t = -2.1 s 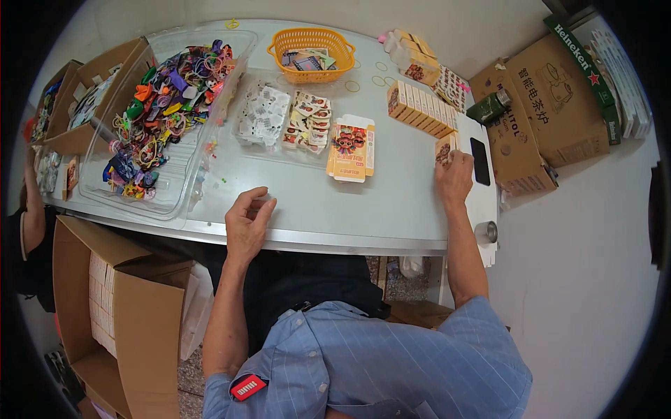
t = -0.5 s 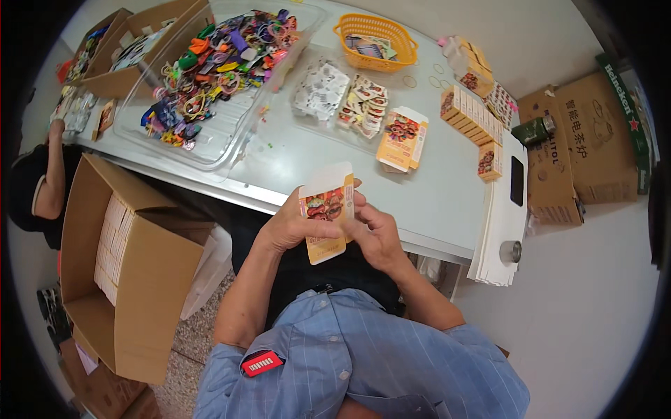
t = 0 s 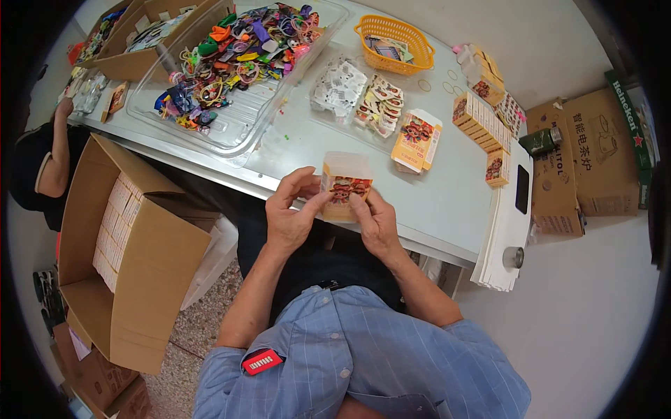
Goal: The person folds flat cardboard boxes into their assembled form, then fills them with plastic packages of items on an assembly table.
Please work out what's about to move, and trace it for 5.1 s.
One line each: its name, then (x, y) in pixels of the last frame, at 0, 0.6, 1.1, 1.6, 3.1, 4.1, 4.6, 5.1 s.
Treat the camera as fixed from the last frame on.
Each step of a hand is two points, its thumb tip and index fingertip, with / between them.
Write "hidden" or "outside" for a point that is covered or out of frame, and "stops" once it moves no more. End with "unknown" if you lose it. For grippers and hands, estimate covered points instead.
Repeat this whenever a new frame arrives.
orange printed carton: (346, 192) (335, 183) (337, 188) (346, 222) (336, 186) (340, 193) stops
left hand: (326, 195)/(309, 167) (323, 187)/(327, 155) (329, 178)/(328, 159) (329, 184)/(335, 174) (335, 164)/(341, 155) (336, 177)/(342, 169) (334, 185)/(340, 167) (333, 194)/(330, 154)
right hand: (354, 197)/(347, 192) (346, 182)/(350, 157) (351, 176)/(355, 161) (350, 183)/(349, 178) (356, 173)/(354, 159) (360, 183)/(357, 175) (352, 195)/(354, 173) (356, 193)/(355, 174)

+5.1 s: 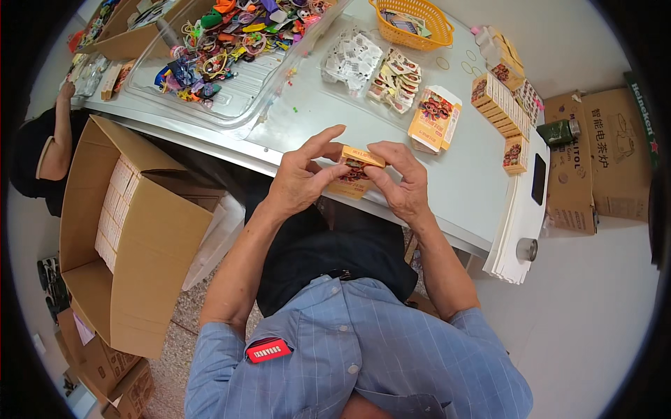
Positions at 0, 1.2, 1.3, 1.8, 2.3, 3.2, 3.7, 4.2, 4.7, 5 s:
orange printed carton: (355, 171) (356, 173) (356, 173) (356, 173) (356, 174) (333, 148) (347, 143) (352, 145) (352, 141) (355, 147)
dark picture card: hidden hidden hidden hidden hidden hidden hidden (400, 26) (437, 25) (363, 99)
left hand: (344, 170)/(342, 127) (349, 168)/(347, 147) (349, 168)/(348, 148) (350, 167)/(351, 152) (348, 167)/(347, 142) (318, 151)/(304, 126) (329, 161)/(329, 133) (336, 164)/(334, 136) (340, 160)/(337, 123) (339, 159)/(334, 121)
right hand: (369, 170)/(369, 150) (370, 158)/(368, 149) (370, 159)/(368, 148) (368, 163)/(363, 150) (366, 164)/(358, 151) (360, 197)/(358, 164) (386, 103)/(379, 101) (395, 37)/(408, 25) (438, 31)/(433, 2) (374, 97)/(366, 66)

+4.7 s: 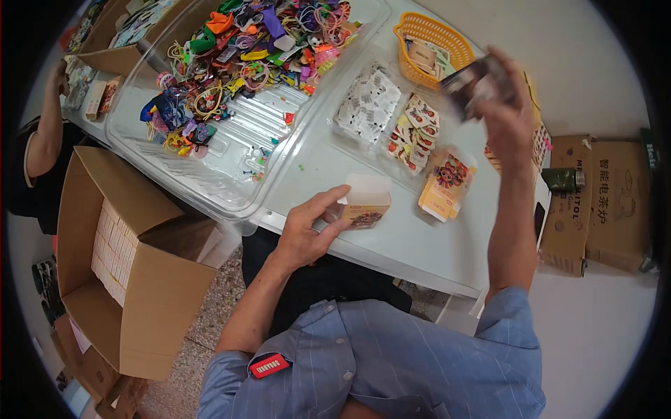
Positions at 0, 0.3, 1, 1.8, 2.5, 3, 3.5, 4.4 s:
dark picture card: (477, 87) (382, 183) (373, 193) (367, 193) (367, 192) (367, 191) (368, 193) (360, 192)
small cartoon sticker: hidden hidden hidden (425, 115) (424, 118) (425, 119) (390, 177) hidden
right hand: (478, 97)/(478, 55) (395, 179)/(392, 144) (387, 189)/(376, 173) (420, 122)/(429, 126) (429, 120)/(431, 122) (430, 118)/(429, 114) (399, 174)/(396, 163) (380, 200)/(369, 189)

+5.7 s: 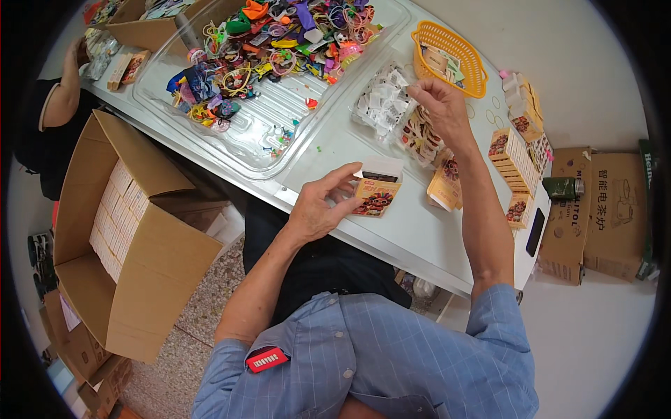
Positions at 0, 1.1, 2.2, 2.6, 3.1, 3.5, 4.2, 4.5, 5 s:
pink hair tie trinket: hidden hidden (322, 65) (386, 153) (368, 169) hidden hidden hidden hidden
left hand: (358, 204)/(358, 165) (360, 204)/(361, 165) (361, 200)/(362, 162) (356, 197)/(354, 159) (356, 198)/(355, 159) (354, 201)/(357, 165) (352, 201)/(352, 168) (351, 201)/(360, 181) (357, 198)/(362, 181)
right hand: (411, 92)/(413, 96) (352, 70)/(348, 59) (339, 41)/(332, 46) (396, 143)/(393, 135) (387, 170)/(385, 160) (418, 168)/(411, 161) (393, 182)/(385, 172) (392, 183)/(386, 171) (385, 200)/(379, 183)

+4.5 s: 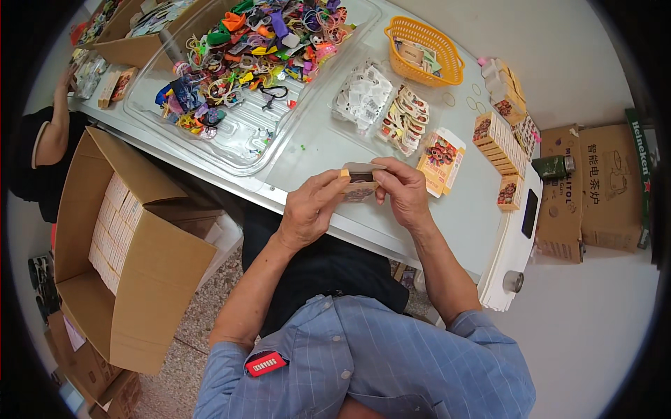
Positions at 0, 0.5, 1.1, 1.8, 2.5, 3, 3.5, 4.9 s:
orange printed carton: (359, 185) (355, 189) (351, 194) (352, 205) (353, 207) (353, 206) (352, 209) hidden
left hand: (338, 195)/(344, 173) (343, 191)/(347, 174) (340, 190)/(347, 177) (349, 196)/(355, 182) (355, 189)/(357, 187) (359, 186)/(363, 184) (352, 198)/(356, 188) (335, 183)/(333, 171)
right hand: (377, 174)/(370, 163) (372, 191)/(364, 175) (363, 198)/(360, 183) (371, 202)/(369, 189) (377, 199)/(372, 192) (377, 195)/(372, 188) (372, 209)/(370, 194) (491, 172)/(498, 179)

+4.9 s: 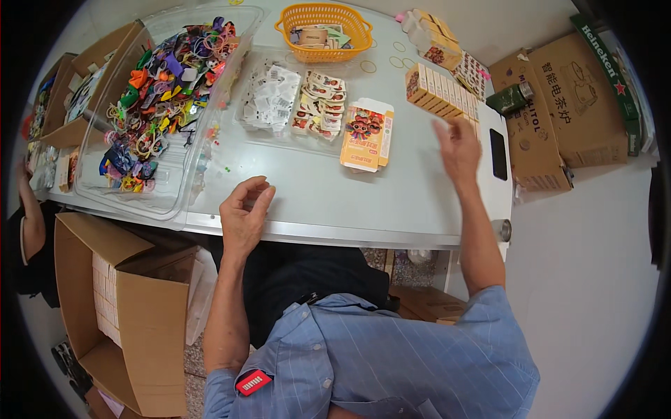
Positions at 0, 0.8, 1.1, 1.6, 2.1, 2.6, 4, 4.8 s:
orange printed carton: (366, 134) (357, 181) (289, 240) (276, 266) (288, 298) (291, 306) (254, 276) (287, 182)
left hand: (270, 190)/(266, 180) (282, 232)/(261, 169) (308, 265)/(305, 194) (264, 270)/(245, 253) (276, 296)/(273, 285) (279, 302)/(277, 295) (249, 286)/(222, 252) (282, 208)/(269, 172)
right hand: (437, 125)/(448, 130) (382, 171)/(378, 178) (315, 232)/(310, 232) (288, 265)/(282, 249) (292, 288)/(290, 282) (298, 293)/(293, 291) (297, 298)/(284, 300) (329, 37)/(331, 17)

